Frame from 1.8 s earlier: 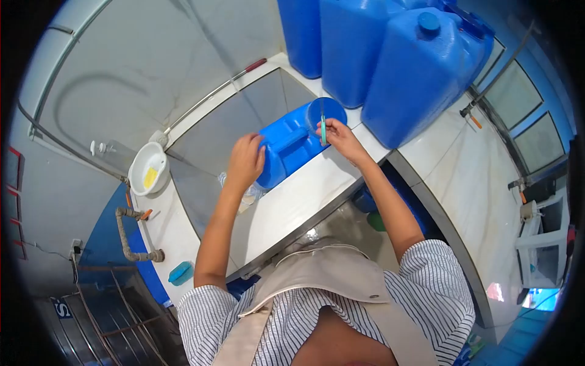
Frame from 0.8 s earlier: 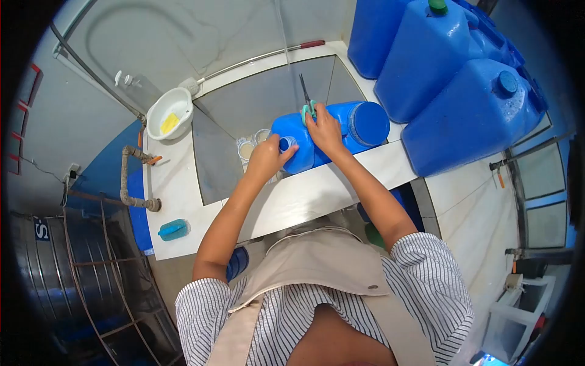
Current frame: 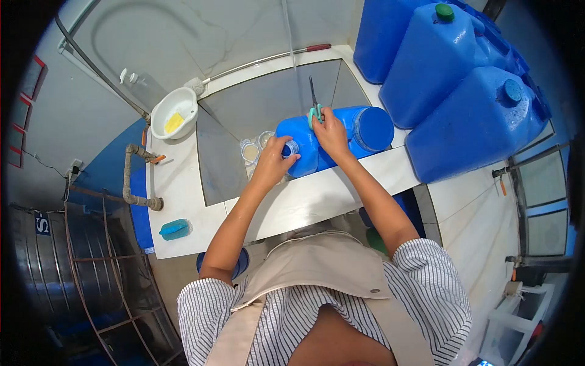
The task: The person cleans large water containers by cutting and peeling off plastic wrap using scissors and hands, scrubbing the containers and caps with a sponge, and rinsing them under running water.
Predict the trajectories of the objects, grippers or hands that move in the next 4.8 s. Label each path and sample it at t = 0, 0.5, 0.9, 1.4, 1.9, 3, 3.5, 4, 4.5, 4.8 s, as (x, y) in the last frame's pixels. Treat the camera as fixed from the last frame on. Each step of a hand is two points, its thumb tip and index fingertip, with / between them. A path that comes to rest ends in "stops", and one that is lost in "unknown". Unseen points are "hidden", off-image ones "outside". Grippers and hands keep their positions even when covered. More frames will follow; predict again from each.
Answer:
blue water container with wide mouth: (327, 141) (326, 138) (326, 138) (326, 138) (326, 138) (326, 138) (276, 152) (267, 161) stops
scissors with mint-green handles: (314, 107) (279, 160) (261, 161) (248, 145) (266, 136) (350, 82) (343, 116) (252, 132) (273, 150) (234, 133)
small blue spout cap: (288, 148) (256, 142) (244, 145) hidden hidden (335, 184) stops
large round blue lid: (374, 129) (374, 129) (374, 129) (374, 129) (374, 129) (374, 129) (317, 122) (269, 161) (260, 155) (264, 163)
small clear plastic seal: (293, 147) (255, 138) (240, 143) (245, 151) hidden hidden hidden hidden hidden hidden
large printed plastic seal band: (357, 131) (357, 131) (357, 131) (357, 131) (357, 131) (357, 131) (323, 149) (284, 170) (285, 166) (285, 164)
left hand: (297, 158)/(291, 139) (260, 143)/(251, 132) (249, 147)/(239, 139) (260, 153)/(252, 141) (272, 143)/(266, 128) (335, 183)/(339, 172) (327, 130)/(325, 115) (261, 146)/(249, 141) (253, 148)/(247, 158) (255, 166)/(270, 183)
right hand: (311, 116)/(320, 114) (283, 156)/(285, 178) (264, 156)/(267, 179) (264, 150)/(260, 134) (282, 141)/(281, 129) (348, 83)/(355, 84) (334, 119)/(334, 115) (250, 132)/(259, 121) (265, 151)/(277, 134) (232, 143)/(241, 136)

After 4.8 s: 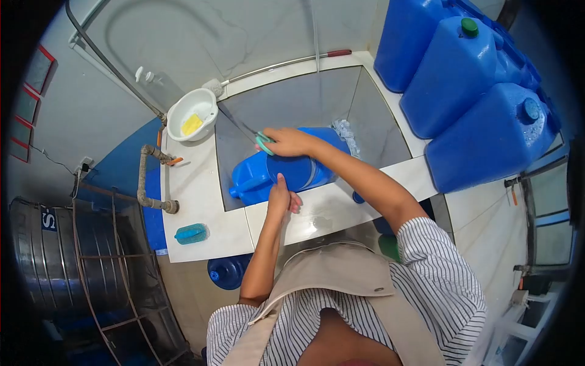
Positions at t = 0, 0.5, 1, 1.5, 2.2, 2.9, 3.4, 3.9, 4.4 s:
scissors with mint-green handles: (260, 138) (280, 116) (265, 127) (279, 101) (356, 128) (369, 142) (365, 145) (346, 132) (257, 124)
large round blue lid: (291, 170) (291, 164) (291, 168) (312, 149) (353, 124) (365, 119) (366, 117) (343, 127) (247, 134)
large printed plastic seal band: (312, 172) (311, 167) (307, 176) (319, 155) (339, 121) (342, 106) (348, 113) (331, 129) (238, 122)
left hand: (279, 173)/(294, 190) (286, 162)/(275, 156) (273, 152)/(267, 161) (307, 140)/(286, 114) (341, 130)/(336, 117) (353, 119)/(345, 108) (356, 124)/(349, 113) (328, 134)/(324, 120) (248, 133)/(243, 122)
right hand: (258, 149)/(267, 141) (278, 125)/(277, 121) (265, 135)/(269, 133) (294, 109)/(298, 101) (381, 126)/(369, 148) (398, 129)/(388, 158) (388, 136)/(385, 157) (363, 129)/(365, 145) (272, 120)/(266, 108)

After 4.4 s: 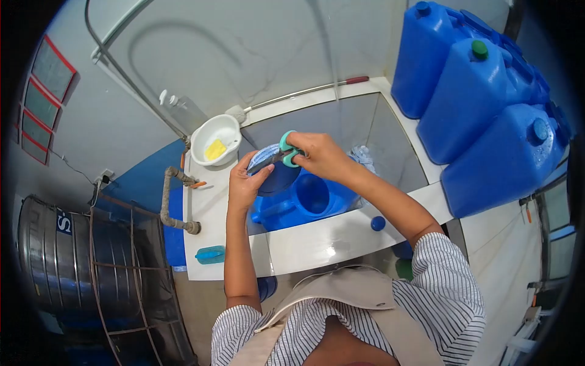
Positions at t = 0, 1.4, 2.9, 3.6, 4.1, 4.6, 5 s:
scissors with mint-green handles: (281, 155) (261, 159) (235, 195) stops
large round blue lid: (272, 168) (190, 188) (266, 167) (221, 203) stops
yellow sponge: (214, 150) (214, 150) (230, 155) (306, 170) (290, 183) (295, 179) (296, 179)
left hand: (273, 166)/(268, 154) (177, 196)/(173, 191) (229, 158)/(245, 149) (234, 206)/(228, 197) (346, 218)/(344, 204) (358, 213)/(360, 203) (343, 203)/(344, 188)
right hand: (295, 155)/(290, 143) (261, 159)/(258, 152) (239, 154)/(236, 148) (301, 174)/(299, 161) (302, 182)/(291, 184) (300, 181)/(290, 179) (300, 188)/(290, 180)

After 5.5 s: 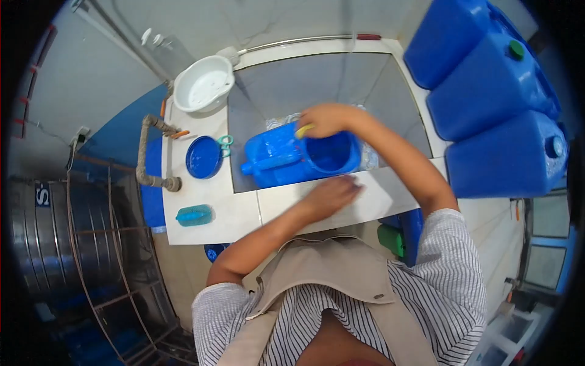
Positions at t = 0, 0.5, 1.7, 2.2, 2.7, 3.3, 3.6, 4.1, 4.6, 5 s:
blue water container with wide mouth: (300, 156) (297, 138) (289, 125) (280, 133) (290, 129) (293, 129) (293, 130) (294, 131) (323, 118) (312, 112)
yellow sponge: (303, 131) (305, 112) (211, 84) (208, 63) (271, 141) (284, 115) (328, 134) (334, 143) (312, 76) (321, 75)
left hand: (344, 191)/(350, 182) (277, 153)/(266, 131) (255, 121)/(248, 129) (250, 126)/(248, 133) (250, 123)/(246, 135) (250, 120)/(245, 134) (250, 120)/(246, 134) (252, 119)/(249, 135) (283, 112)/(276, 118) (286, 91)/(279, 84)
right hand: (305, 138)/(302, 135) (308, 115)/(300, 112) (220, 89)/(213, 85) (210, 70)/(206, 66) (282, 145)/(274, 140) (297, 116)/(293, 111) (318, 137)/(317, 125) (321, 140)/(331, 133) (321, 70)/(313, 75) (316, 84)/(319, 77)

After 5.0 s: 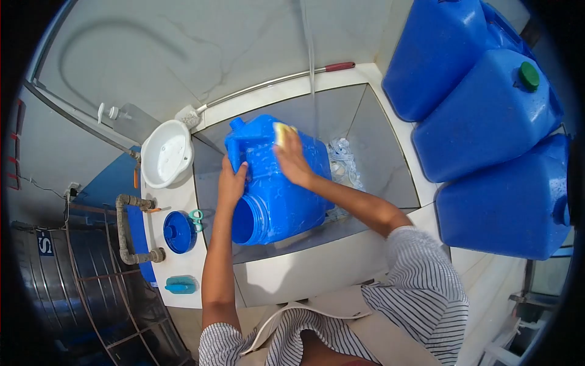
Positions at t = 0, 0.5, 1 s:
blue water container with wide mouth: (277, 180) (284, 190) (288, 191)
yellow sponge: (282, 134) (272, 125) (266, 142)
left hand: (243, 164)/(236, 155) (252, 174)/(243, 159) (272, 185)/(262, 166)
right hand: (278, 146)/(281, 135) (272, 128)/(274, 123) (276, 130)/(264, 133)

